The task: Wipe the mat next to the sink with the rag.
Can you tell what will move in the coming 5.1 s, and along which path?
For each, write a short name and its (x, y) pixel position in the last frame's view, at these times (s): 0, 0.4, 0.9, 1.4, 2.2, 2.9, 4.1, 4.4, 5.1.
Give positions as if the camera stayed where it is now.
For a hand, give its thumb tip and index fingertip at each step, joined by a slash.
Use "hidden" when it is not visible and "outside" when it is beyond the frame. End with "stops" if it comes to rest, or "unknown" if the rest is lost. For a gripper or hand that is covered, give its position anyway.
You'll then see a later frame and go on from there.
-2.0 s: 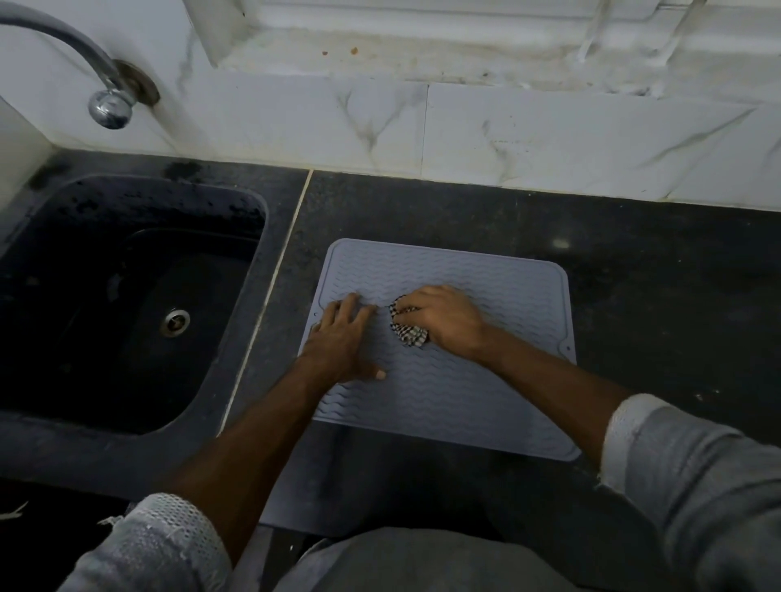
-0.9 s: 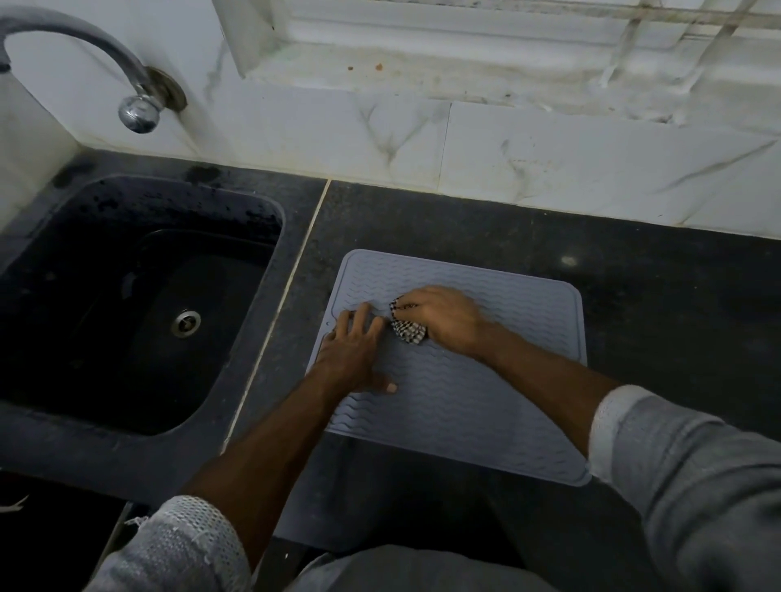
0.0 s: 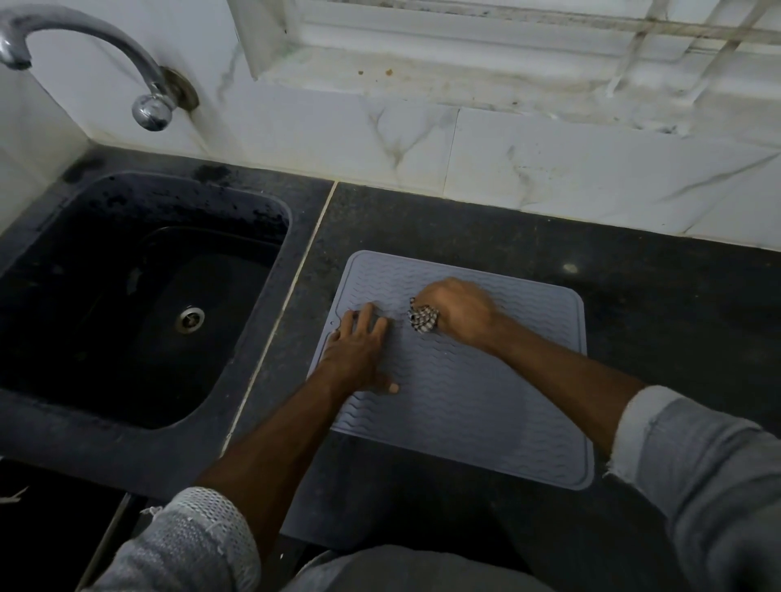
black and white checkered rag: (423, 317) (450, 327) (453, 353) (441, 359) (409, 338) (441, 348) (406, 344) (353, 327) (386, 336)
left hand: (392, 388)/(387, 316) (393, 388)/(386, 315) (394, 389)/(382, 311) (396, 390)/(380, 306) (397, 390)/(379, 302) (365, 364)/(359, 297) (342, 367)/(343, 292) (343, 368)/(339, 287) (344, 370)/(333, 287)
right hand: (429, 318)/(422, 310) (452, 332)/(448, 323) (462, 357)/(442, 338) (454, 364)/(432, 344) (410, 337)/(397, 317) (452, 355)/(432, 332) (412, 343)/(398, 323) (355, 324)/(342, 304) (394, 334)/(372, 318)

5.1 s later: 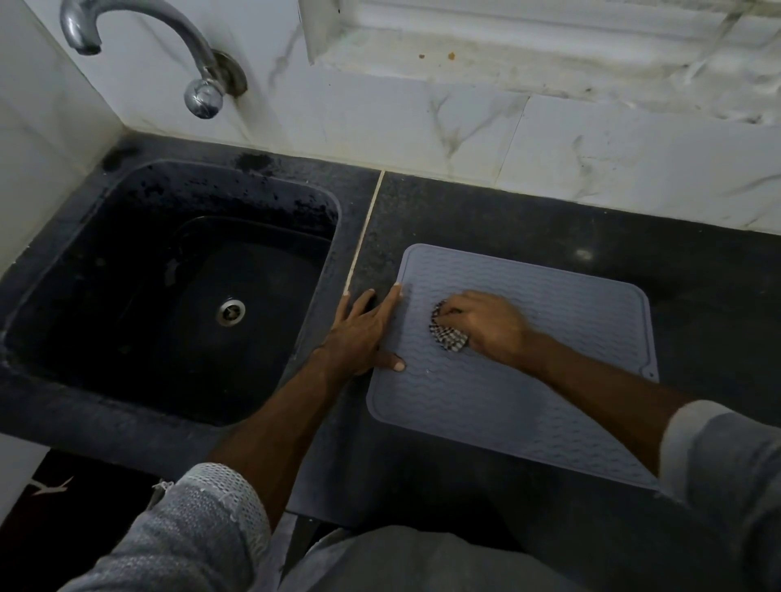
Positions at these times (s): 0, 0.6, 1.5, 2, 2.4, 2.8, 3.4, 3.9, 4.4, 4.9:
black and white checkered rag: (448, 332) (450, 349) (429, 342) (426, 335) (424, 327) (470, 342) (482, 343) (485, 354) (494, 364) (524, 369)
right hand: (457, 331)/(433, 314) (454, 350)/(437, 336) (441, 341)/(419, 323) (430, 330)/(420, 320) (430, 329)/(418, 317) (473, 345)/(462, 327) (485, 347)/(473, 326) (494, 357)/(476, 337) (502, 364)/(484, 345) (533, 374)/(515, 355)

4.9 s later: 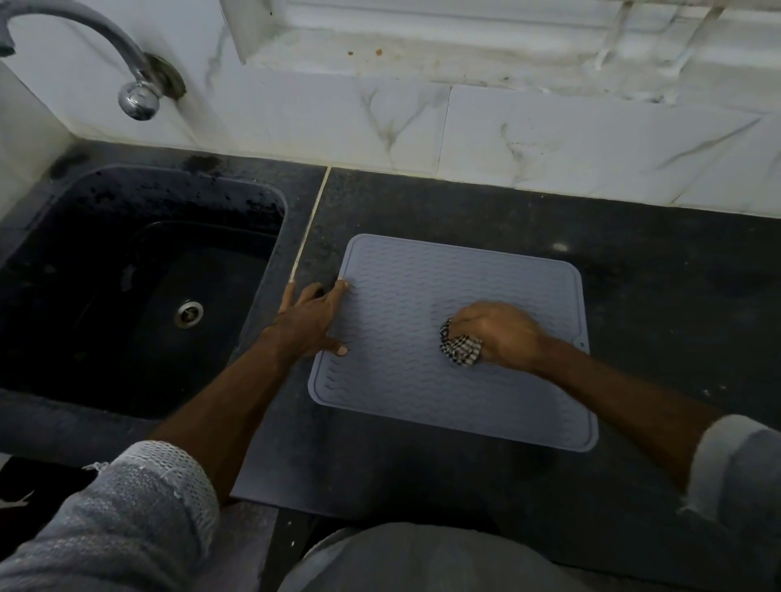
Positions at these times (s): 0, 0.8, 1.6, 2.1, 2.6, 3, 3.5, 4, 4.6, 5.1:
black and white checkered rag: (460, 345) (422, 342) (466, 345) (508, 360) (517, 361) (491, 363) (487, 356) (500, 358) (516, 365) (510, 374)
left hand: (348, 350)/(343, 274) (347, 351)/(345, 275) (423, 366)/(430, 302) (423, 370)/(428, 303) stops
right hand: (468, 349)/(451, 333) (429, 345)/(411, 326) (475, 343)/(457, 333) (515, 366)/(498, 350) (525, 369)/(508, 348) (500, 363)/(483, 342) (497, 360)/(480, 340) (513, 363)/(493, 340) (529, 370)/(509, 348) (520, 383)/(499, 359)

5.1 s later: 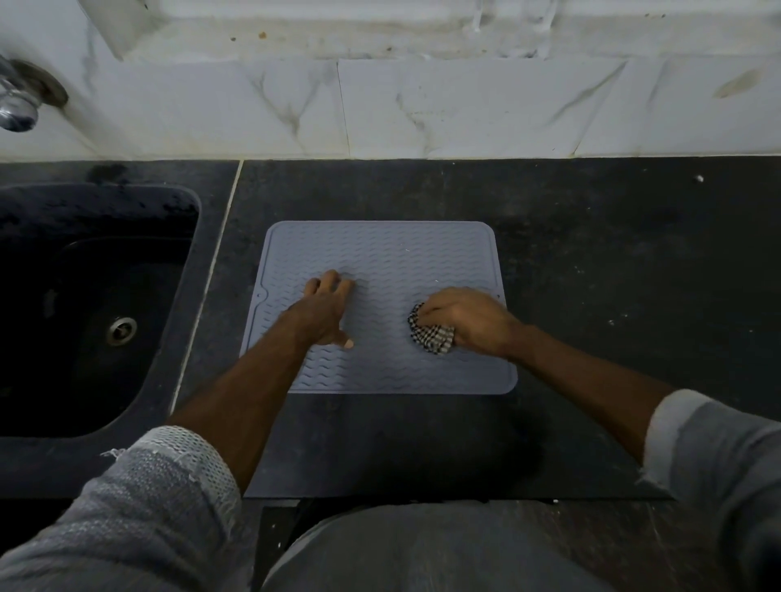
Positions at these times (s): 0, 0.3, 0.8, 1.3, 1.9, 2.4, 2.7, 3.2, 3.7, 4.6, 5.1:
black and white checkered rag: (431, 333) (474, 331) (476, 336) (455, 335) (451, 336) (423, 329) (400, 339) (374, 339) (354, 331) (381, 324) (380, 321)
left hand: (351, 346)/(349, 280) (352, 346)/(349, 280) (351, 345)/(350, 280) (351, 345)/(348, 280) (350, 346)/(349, 280) (321, 367)/(311, 299) (321, 369)/(311, 300) (321, 369)/(313, 301) (322, 369)/(312, 301) (323, 369)/(301, 296) (325, 370)/(303, 294)
right hand: (441, 340)/(419, 320) (480, 336)/(461, 318) (481, 339)/(462, 322) (466, 339)/(444, 321) (462, 341)/(439, 323) (426, 333)/(411, 318) (413, 342)/(389, 323) (385, 340)/(359, 320) (366, 334)/(343, 313) (381, 327)/(377, 313) (379, 325)/(378, 310)

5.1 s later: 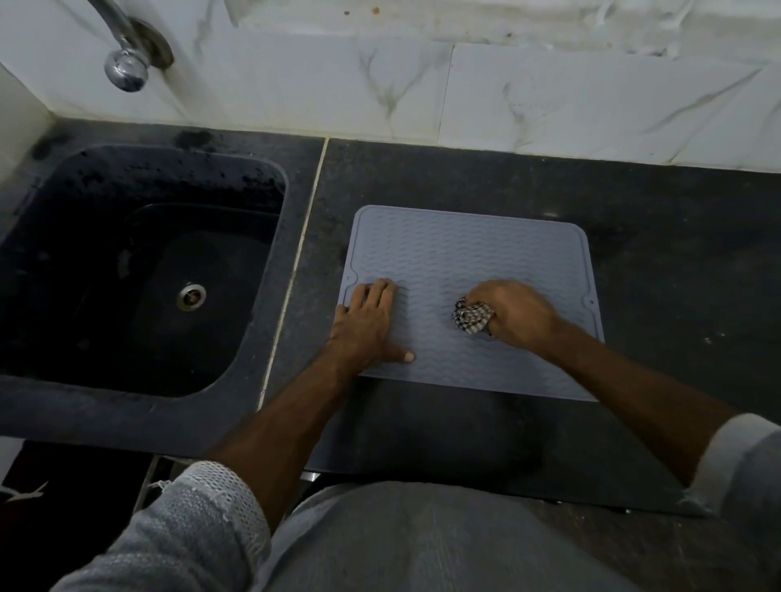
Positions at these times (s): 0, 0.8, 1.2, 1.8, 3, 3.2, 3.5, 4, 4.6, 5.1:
black and white checkered rag: (472, 316) (412, 318) (437, 330) (432, 339) (433, 342) (417, 331) (361, 330) (357, 332) (375, 319) (372, 312)
left hand: (412, 359)/(393, 281) (366, 344)/(383, 273) (366, 344)/(382, 273) (367, 343)/(381, 270) (361, 340)/(360, 258) (342, 344)/(348, 262) stops
right hand: (472, 320)/(469, 305) (414, 322)/(404, 297) (444, 333)/(428, 311) (436, 337)/(420, 320) (442, 348)/(423, 326) (422, 336)/(405, 317) (365, 325)/(350, 314) (360, 328)/(344, 315) (381, 319)/(362, 303) (379, 312)/(361, 297)

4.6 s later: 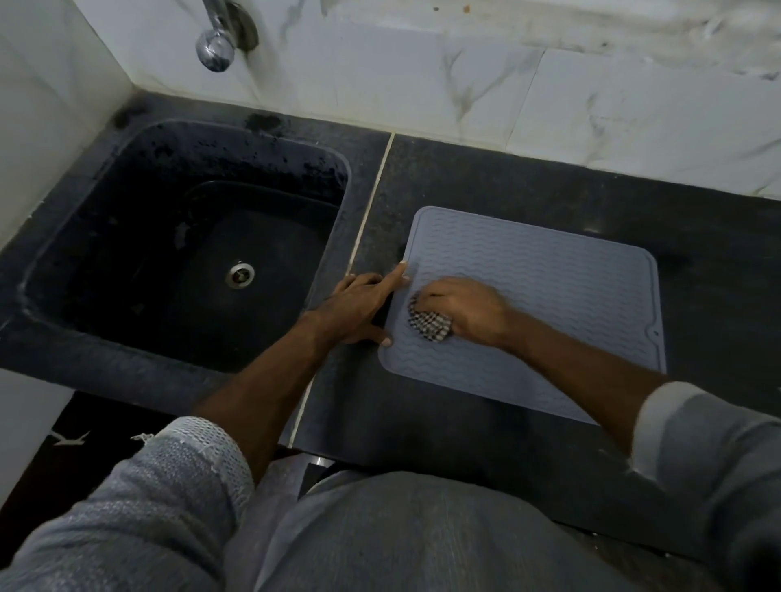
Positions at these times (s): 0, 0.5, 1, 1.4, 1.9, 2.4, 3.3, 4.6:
black and white checkered rag: (428, 321) (425, 314) (415, 315) (449, 325) (459, 354) (470, 358) (445, 346) (512, 365)
right hand: (434, 322)/(417, 304) (433, 314)/(416, 297) (417, 309)/(402, 296) (458, 328)/(436, 307) (469, 358)/(447, 337) (482, 358)/(458, 342) (454, 346)/(434, 324) (522, 370)/(501, 348)

